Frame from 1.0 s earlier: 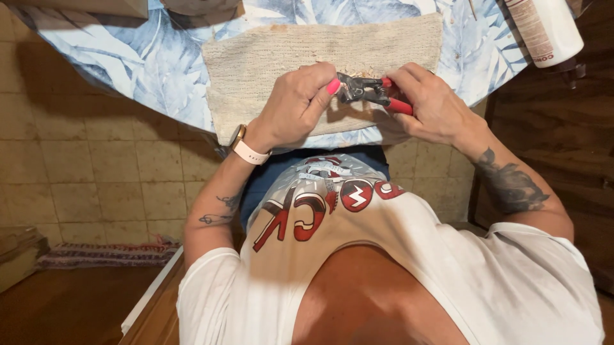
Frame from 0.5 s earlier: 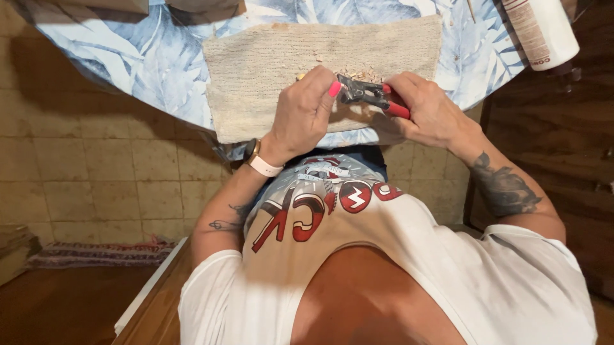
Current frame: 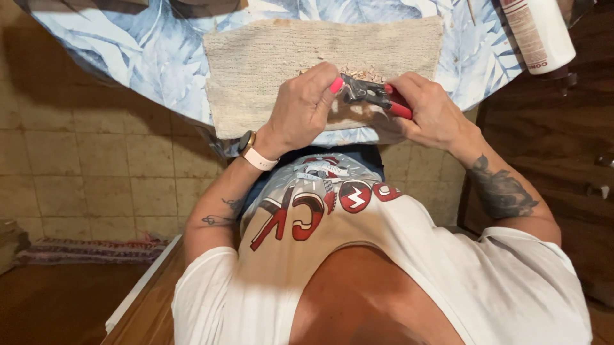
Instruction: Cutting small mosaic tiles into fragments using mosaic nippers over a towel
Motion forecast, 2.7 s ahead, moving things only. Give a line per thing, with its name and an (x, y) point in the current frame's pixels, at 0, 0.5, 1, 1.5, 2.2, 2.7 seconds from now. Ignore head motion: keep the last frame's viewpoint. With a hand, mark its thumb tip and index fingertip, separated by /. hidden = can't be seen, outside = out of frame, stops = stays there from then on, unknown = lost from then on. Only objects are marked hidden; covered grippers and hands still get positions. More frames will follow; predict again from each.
right hand: (396, 118)/(389, 90) (395, 119)/(390, 98) (377, 128)/(373, 95) (377, 124)/(370, 98) (384, 122)/(379, 106) (396, 123)/(383, 84)

